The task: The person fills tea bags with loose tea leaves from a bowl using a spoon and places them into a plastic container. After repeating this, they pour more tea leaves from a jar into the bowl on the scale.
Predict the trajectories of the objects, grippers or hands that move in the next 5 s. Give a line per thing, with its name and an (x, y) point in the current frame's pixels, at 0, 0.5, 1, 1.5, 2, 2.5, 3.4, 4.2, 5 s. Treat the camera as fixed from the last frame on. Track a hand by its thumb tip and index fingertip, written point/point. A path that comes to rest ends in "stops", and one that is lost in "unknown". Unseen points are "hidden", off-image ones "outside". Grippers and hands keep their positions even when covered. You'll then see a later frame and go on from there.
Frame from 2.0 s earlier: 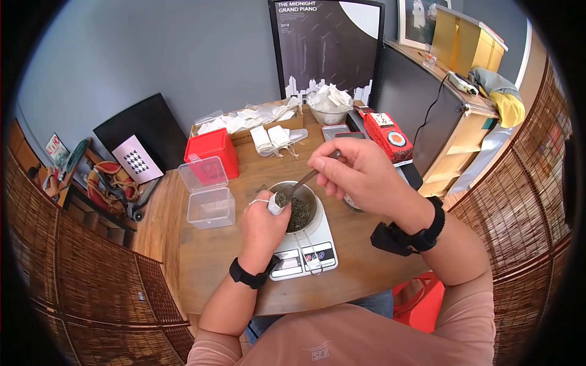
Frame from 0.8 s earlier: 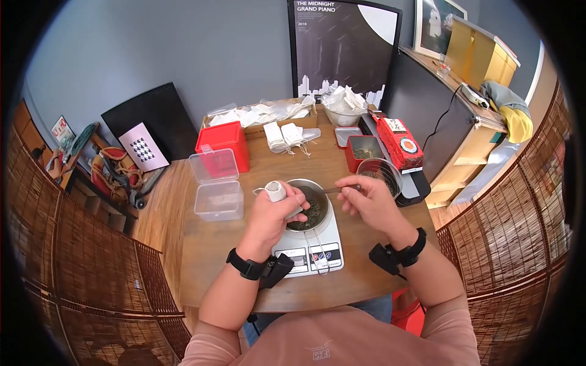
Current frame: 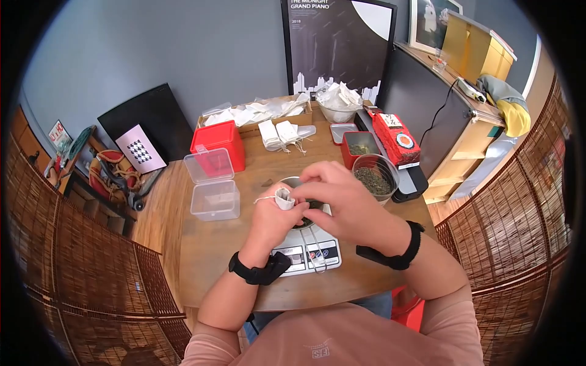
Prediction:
white drawstring tea bag: (285, 199) (281, 203) (286, 200) (280, 201) (226, 187) (238, 191) (249, 193) (261, 196) (274, 200)
metal spoon: hidden hidden hidden hidden (320, 201) (319, 190) (325, 197) (331, 192) (320, 170)
left hand: (307, 203)/(300, 201) (302, 204)/(298, 197) (307, 206)/(302, 199) (300, 202)/(289, 188) (252, 185)/(247, 191) (255, 195)/(251, 192) (263, 201)/(260, 192) (270, 203)/(266, 195) (280, 205)/(278, 198)
right hand: (309, 211)/(300, 196) (296, 206)/(291, 198) (302, 204)/(295, 195) (288, 202)/(290, 195) (349, 205)/(353, 187) (333, 189)/(330, 185) (338, 191)/(330, 192) (358, 181)/(348, 183) (360, 151)/(347, 154)

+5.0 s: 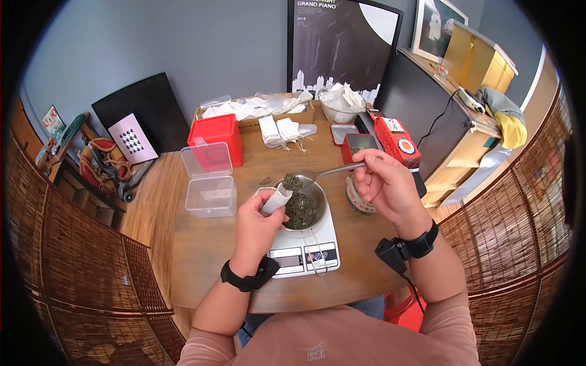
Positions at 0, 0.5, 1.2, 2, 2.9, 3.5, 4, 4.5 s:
white drawstring tea bag: (277, 199) (278, 199) (281, 198) (285, 193) (286, 193) (286, 194) (283, 193) (280, 193)
metal spoon: (330, 171) (331, 171) (329, 168) (340, 166) (334, 168) (335, 178) (335, 176) (342, 162)
left hand: (283, 205)/(280, 197) (284, 204)/(283, 198) (291, 204)/(289, 194) (293, 195)/(292, 191) stops
right hand: (371, 154)/(357, 157) (364, 153)/(351, 158) (353, 153)/(341, 156) (354, 157)/(345, 158) (348, 163)/(345, 166) (357, 185)/(346, 177) (361, 184)/(351, 176) (368, 168)/(357, 160)

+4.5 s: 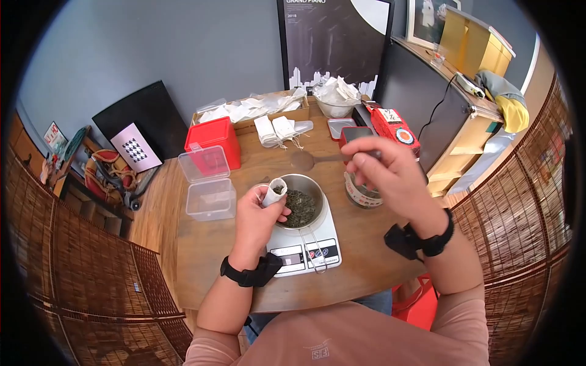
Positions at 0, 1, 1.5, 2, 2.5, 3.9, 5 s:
white drawstring tea bag: (275, 192) (277, 199) (270, 199) (269, 205) (263, 209) (255, 199) (262, 200)
metal spoon: (330, 158) hidden hidden (301, 202) (322, 204) (323, 191) (330, 182)
left hand: (284, 195)/(281, 191) (292, 204)/(289, 199) (290, 206)/(286, 192) (289, 209)/(285, 199) (282, 211)/(278, 199) (272, 208)/(271, 197) (275, 206)/(273, 199)
right hand: (357, 162)/(346, 155) (299, 210)/(290, 191) (282, 201)/(275, 196) (294, 207)/(283, 196) (353, 215)/(357, 196) (336, 191)/(328, 188) (361, 168)/(349, 171)

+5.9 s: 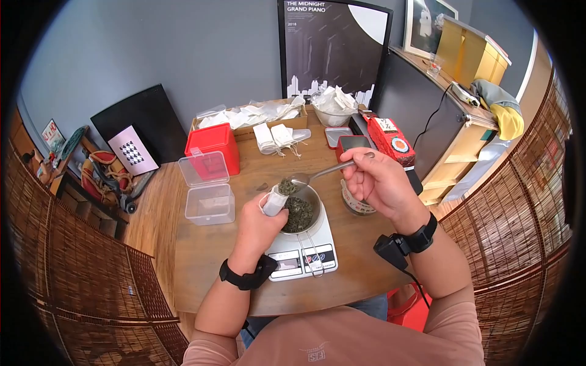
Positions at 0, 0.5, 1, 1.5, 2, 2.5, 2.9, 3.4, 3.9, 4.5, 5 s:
white drawstring tea bag: (275, 201) (277, 201) (271, 200) (244, 199) (252, 200) (252, 200) (251, 200) (256, 202) (274, 204) stops
metal spoon: (328, 170) (321, 170) (319, 167) (306, 206) (319, 195) (318, 200) (321, 197) (327, 184) (324, 170) (320, 174) (313, 181)
left hand: (286, 211)/(282, 204) (287, 211)/(283, 202) (282, 207)/(277, 199) (263, 200)/(257, 201) (267, 203)/(263, 201) (267, 202)/(264, 202) (267, 202)/(263, 202) (272, 207)/(267, 204) (285, 210)/(279, 207) unknown
right hand: (361, 151)/(345, 156) (343, 154)/(331, 159) (340, 169)/(327, 166) (317, 210)/(307, 203) (330, 195)/(323, 193) (329, 191)/(321, 194) (342, 185)/(333, 188) (358, 170)/(346, 173) (358, 150)/(344, 155) (346, 158)/(333, 162) (334, 184)/(322, 176)

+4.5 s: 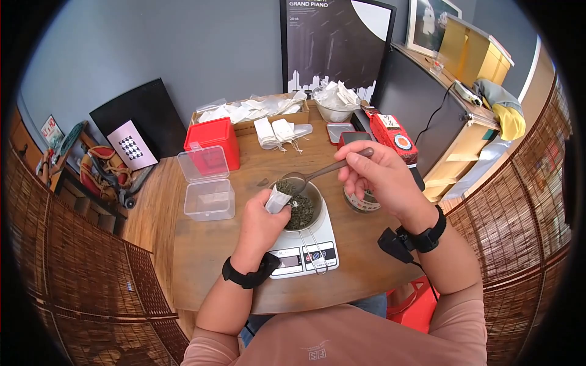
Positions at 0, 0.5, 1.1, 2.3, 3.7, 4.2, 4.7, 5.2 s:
white drawstring tea bag: (276, 199) (276, 198) (277, 198) (258, 200) (286, 225) (282, 223) (279, 216) (276, 218)
metal spoon: (324, 170) (318, 178) (336, 182) (324, 192) hidden hidden hidden hidden
right hand: (351, 155)/(338, 158) (340, 181)/(328, 173) (356, 167)/(349, 171) (338, 196)/(331, 191) (298, 217)/(291, 207) (293, 207)/(292, 203) (293, 213)/(288, 201) (288, 221)/(282, 214)

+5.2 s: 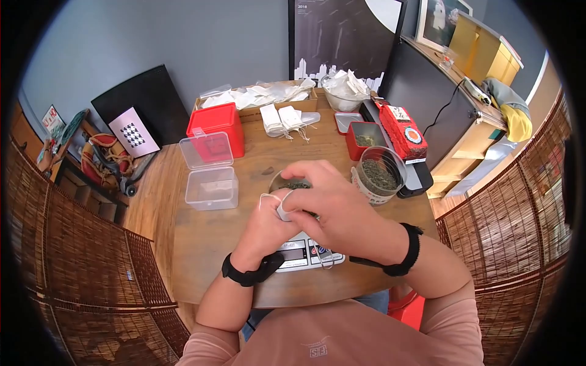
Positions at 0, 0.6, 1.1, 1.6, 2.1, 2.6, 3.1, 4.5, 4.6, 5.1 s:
white drawstring tea bag: (284, 210) (285, 208) (272, 201) (253, 189) (256, 187) (258, 188) (258, 188) (283, 197) stops
metal spoon: hidden hidden (324, 198) (327, 198) (323, 181) (325, 184) (325, 188) (335, 163) stops
left hand: (310, 217)/(309, 203) (302, 211)/(297, 200) (287, 201)/(283, 195) (274, 191)/(270, 188) (276, 192)/(271, 188) (277, 193)/(273, 188) (278, 193)/(273, 190) (297, 208)/(293, 200) stops
right hand: (297, 214)/(291, 206) (297, 218)/(292, 206) (348, 199)/(351, 178) (347, 204)/(346, 190) (336, 186)/(328, 177) (341, 192)/(331, 185) (338, 181)/(330, 180) (374, 143)/(358, 146) (374, 144)/(358, 147) (368, 140)/(353, 146)

